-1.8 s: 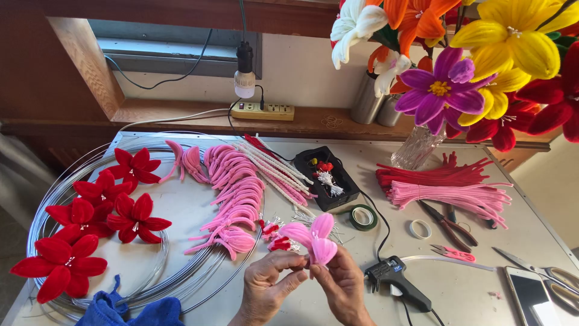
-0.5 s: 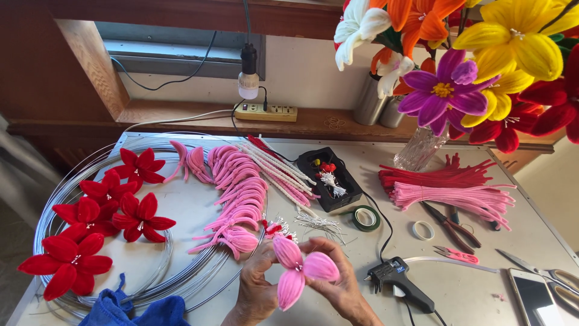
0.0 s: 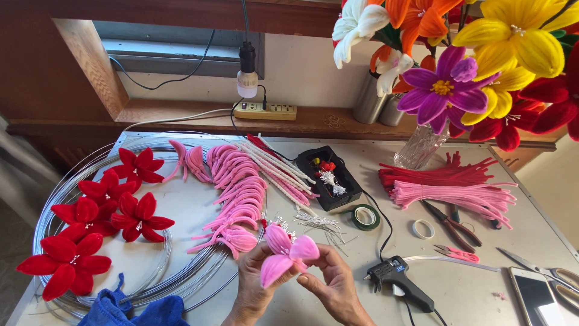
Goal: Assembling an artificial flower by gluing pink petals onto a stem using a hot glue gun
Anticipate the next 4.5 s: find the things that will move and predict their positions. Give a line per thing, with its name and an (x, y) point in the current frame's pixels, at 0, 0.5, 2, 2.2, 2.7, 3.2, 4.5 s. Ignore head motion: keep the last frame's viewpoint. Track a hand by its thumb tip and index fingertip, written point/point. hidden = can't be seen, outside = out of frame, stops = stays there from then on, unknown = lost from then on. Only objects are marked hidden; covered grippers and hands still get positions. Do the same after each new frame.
pink pipe-cleaner flower: (288, 254) (311, 281) (165, 212) (166, 211) (174, 211) (276, 236) (281, 245)
pink pipe-cleaner petal: (240, 236) (240, 236) (240, 236) (240, 236) (242, 218) (328, 258) (310, 264)
left hand: (301, 269)/(290, 254) (316, 286)/(316, 270) (184, 219)/(190, 217) (184, 219)/(193, 214) (188, 220)/(206, 219) (299, 261)/(300, 255) (299, 271)/(302, 263)
right hand: (299, 278)/(305, 250) (323, 289)/(315, 256) (290, 255)/(298, 270) (267, 233)/(261, 226) (260, 217)/(259, 214) (337, 257)/(341, 264) (397, 294)/(405, 274)

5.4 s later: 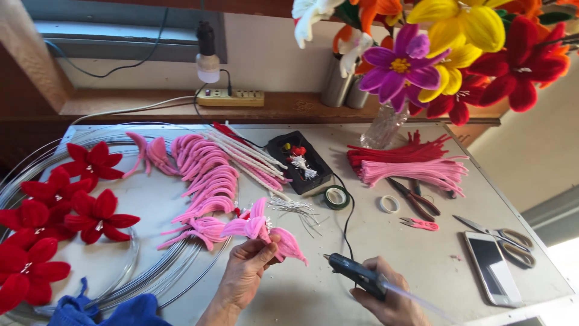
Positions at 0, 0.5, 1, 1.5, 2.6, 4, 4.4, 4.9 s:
pink pipe-cleaner flower: (252, 225) (254, 225) (256, 224) (253, 223) (227, 220) (258, 241) (276, 239) (287, 236)
pink pipe-cleaner petal: (288, 245) (288, 246) (289, 246) (287, 245) (268, 234) (325, 258) (315, 245) (307, 254)
black hot glue gun: (358, 273) (340, 277) (339, 276) (339, 277) (374, 239) (370, 237) stops
left hand: (275, 249)/(277, 237) (280, 248)/(283, 238) (280, 248)/(284, 238) (278, 247)/(279, 238) (252, 240)/(254, 229) (275, 262)/(276, 263) (288, 265)/(294, 254) (292, 264)/(295, 267)
right hand: (353, 293)/(362, 275) (333, 292)/(337, 287) (331, 291)/(341, 290) (333, 292)/(349, 293) (372, 271)/(378, 261) (333, 254)/(325, 250) (327, 246)/(325, 242) (317, 262)/(315, 255)

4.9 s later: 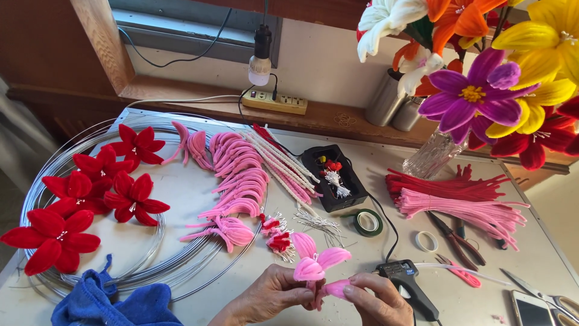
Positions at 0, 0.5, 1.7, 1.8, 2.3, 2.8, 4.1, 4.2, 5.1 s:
pink pipe-cleaner flower: (314, 261) (319, 268) (317, 271) (316, 275) (292, 267) (291, 275) (312, 288) (314, 287) (297, 273)
pink pipe-cleaner petal: (337, 289) (336, 289) (333, 291) (333, 295) (308, 285) (303, 297) (312, 316) (313, 316) (289, 302)
left hand: (316, 294)/(318, 297) (321, 304)/(329, 297) (325, 298)/(324, 308) (325, 301)/(324, 304) (314, 288)/(324, 262) (312, 289)/(322, 275) (322, 296)/(315, 278) (323, 299)/(317, 276) (304, 281)/(301, 268)
right hand: (344, 299)/(344, 291) (337, 309)/(340, 287) (336, 296)/(336, 288) (334, 299)/(341, 291) (316, 286)/(295, 279) (310, 289)/(294, 283) (310, 299)/(301, 286) (309, 299)/(299, 282) (348, 263)/(347, 256)

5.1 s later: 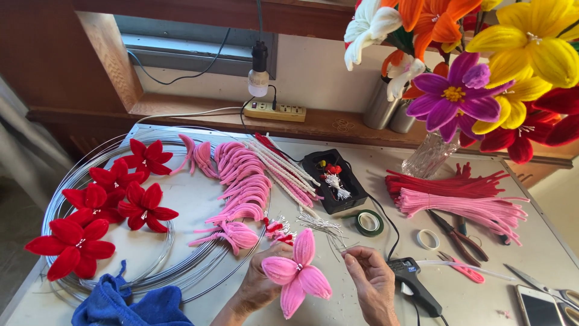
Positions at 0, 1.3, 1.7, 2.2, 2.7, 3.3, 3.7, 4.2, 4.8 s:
pink pipe-cleaner flower: (299, 270) (318, 295) (321, 289) (321, 290) (322, 292) (299, 267) (299, 269) (327, 251) (317, 254)
pink pipe-cleaner petal: (292, 297) (314, 320) (318, 315) (316, 316) (317, 318) (314, 274) (312, 276) hidden hidden
left hand: (305, 277)/(302, 265) (322, 290)/(320, 285) (324, 291)/(316, 285) (322, 291)/(313, 291) (320, 290)/(312, 294) (312, 290)/(315, 286) (309, 293)/(310, 298) (322, 291)/(321, 271) (318, 278)/(310, 266)
right hand: (349, 260)/(348, 254) (314, 300)/(312, 295) (317, 301)/(315, 293) (317, 301)/(319, 296) (318, 301)/(322, 297) (309, 295)/(298, 306) (306, 302)/(306, 320) (328, 288)/(327, 308) (316, 281)/(306, 285)

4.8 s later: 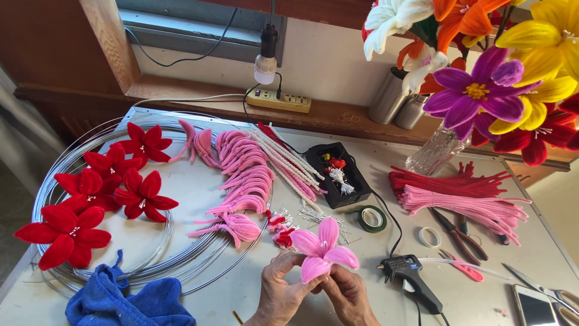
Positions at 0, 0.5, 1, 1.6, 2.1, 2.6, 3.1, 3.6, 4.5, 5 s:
pink pipe-cleaner flower: (324, 250) (316, 273) (317, 275) (322, 259) (312, 260) (188, 201) (152, 199) (165, 195) (296, 236) (280, 224)
pink pipe-cleaner petal: hidden hidden hidden hidden (241, 227) (241, 227) (234, 229) (242, 211) (318, 268) (300, 241)
left hand: (325, 274)/(317, 263) (327, 291)/(322, 276) (327, 289)/(322, 279) (331, 282)/(325, 263) (327, 278)/(316, 278) (214, 210)/(213, 206) (176, 207)/(181, 202) (185, 207)/(194, 208) (299, 263)/(310, 257) (288, 248)/(294, 239)
right hand: (322, 277)/(312, 281) (315, 291)/(310, 292) (313, 291)/(327, 301) (332, 274)/(330, 274) (326, 274)/(325, 278) (310, 264)/(310, 260) (241, 246)/(238, 218) (258, 218)/(256, 204) (322, 260)/(324, 259) (310, 275)/(304, 267)

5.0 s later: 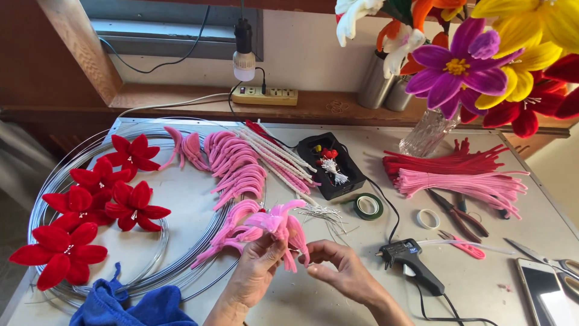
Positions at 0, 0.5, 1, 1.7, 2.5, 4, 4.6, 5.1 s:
pink pipe-cleaner flower: (274, 220) (275, 223) (259, 215) (278, 225) (303, 238) (308, 241) stops
pink pipe-cleaner petal: (296, 235) (294, 240) (284, 231) (302, 239) (324, 255) stops
black hot glue gun: (407, 258) (407, 258) (407, 258) (406, 256) (394, 277) (379, 293) stops
left hand: (284, 244)/(290, 235) (283, 247)/(291, 241) (269, 238)/(276, 226) (283, 245)/(292, 236) (310, 260)/(319, 252) (317, 262)/(324, 261) stops
right hand: (308, 269)/(303, 261) (303, 275)/(304, 281) (315, 270)/(313, 261) (417, 281)/(423, 258) (387, 307)/(384, 293) (370, 316)/(376, 308) stops

